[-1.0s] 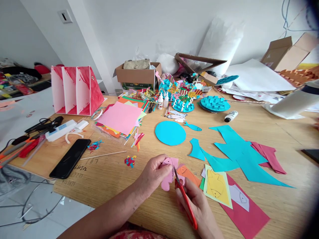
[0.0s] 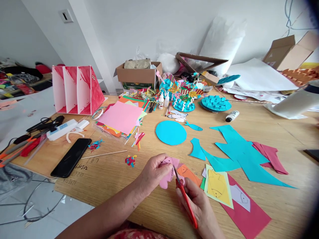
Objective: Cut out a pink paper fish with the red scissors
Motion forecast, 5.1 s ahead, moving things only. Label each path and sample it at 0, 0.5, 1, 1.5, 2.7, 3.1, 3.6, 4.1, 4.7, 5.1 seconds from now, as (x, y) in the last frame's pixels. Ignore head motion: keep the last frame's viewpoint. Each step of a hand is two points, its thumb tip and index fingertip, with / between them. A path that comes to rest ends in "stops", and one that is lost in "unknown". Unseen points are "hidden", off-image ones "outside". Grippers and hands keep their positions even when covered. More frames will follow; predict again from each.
pink paper fish: (167, 173) (166, 170) (168, 171) (172, 174) (173, 174) (172, 175) (172, 176) (172, 176) (170, 179) (168, 179)
right hand: (175, 186)/(179, 196) (173, 188)/(177, 194) (175, 185)/(179, 195) (175, 187)/(177, 194) (174, 182)/(178, 191) (174, 182)/(178, 190) (173, 183)/(179, 190) (174, 183)/(177, 192) (174, 185)/(176, 191) (173, 184)/(174, 190)

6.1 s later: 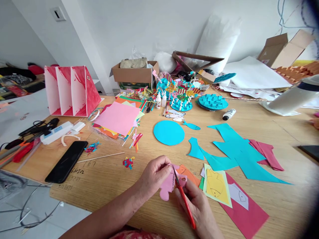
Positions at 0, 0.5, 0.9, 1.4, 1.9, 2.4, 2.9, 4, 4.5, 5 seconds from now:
red-handled scissors: (184, 199) (185, 200) (184, 199) (183, 198) (183, 198) (182, 197) (184, 199) (177, 153) (176, 147) (171, 153)
pink paper fish: (167, 182) (167, 183) (167, 183) (166, 183) (167, 185) (165, 183) (161, 174) (163, 157) (163, 147) (158, 154)
left hand: (174, 166)/(171, 172) (175, 167)/(170, 173) (174, 166)/(170, 173) (174, 167)/(170, 174) (174, 169)/(170, 175) (173, 167)/(169, 175) (165, 159)/(161, 164) (163, 143)/(161, 148) (151, 137)/(157, 142) (161, 146)/(158, 150)
right hand: (172, 186)/(173, 192) (173, 187)/(172, 191) (173, 188)/(173, 193) (172, 188)/(173, 192) (171, 188)/(173, 193) (172, 186)/(174, 194) (177, 188)/(179, 206) (164, 155)/(173, 152) (164, 146)/(173, 147) (159, 153)/(168, 151)

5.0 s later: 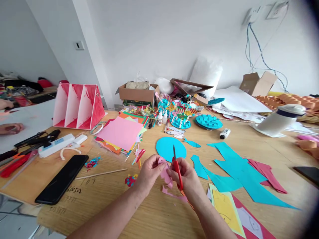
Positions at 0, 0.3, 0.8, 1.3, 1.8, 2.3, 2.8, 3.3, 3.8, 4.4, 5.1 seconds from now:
red-handled scissors: (177, 170) (178, 169) (183, 175) (190, 199) (197, 184) (195, 206) (198, 208) (198, 210) (198, 211) (197, 211) (200, 216)
pink paper fish: (165, 171) (165, 172) (166, 172) (170, 182) (178, 183) (175, 183) (177, 185) (178, 185) (180, 186) (180, 187) (180, 191)
left hand: (168, 163)/(164, 166) (166, 163)/(162, 167) (167, 160)/(162, 165) (174, 168)/(167, 175) (182, 172)/(177, 178) (180, 169)/(175, 176) (181, 171)/(175, 177) (182, 172)/(176, 178) (184, 172)/(177, 178) (185, 172)/(177, 179) (186, 178)/(179, 183)
right hand: (165, 170)/(174, 168) (166, 169)/(175, 168) (172, 169)/(180, 177) (179, 185)/(182, 198) (182, 179)/(188, 180) (183, 194)/(187, 205) (187, 196)/(188, 208) (185, 195)/(187, 207) (185, 194)/(186, 207) (184, 195)/(186, 209) (189, 199)/(189, 213)

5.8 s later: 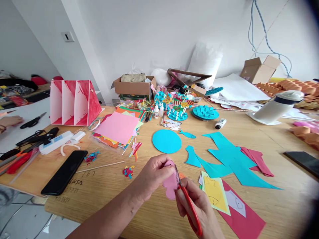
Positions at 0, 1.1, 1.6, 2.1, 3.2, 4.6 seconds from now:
right hand: (176, 186)/(179, 199) (173, 186)/(177, 199) (171, 187)/(177, 199) (174, 186)/(178, 199) (173, 192)/(182, 207) (175, 191)/(181, 203)

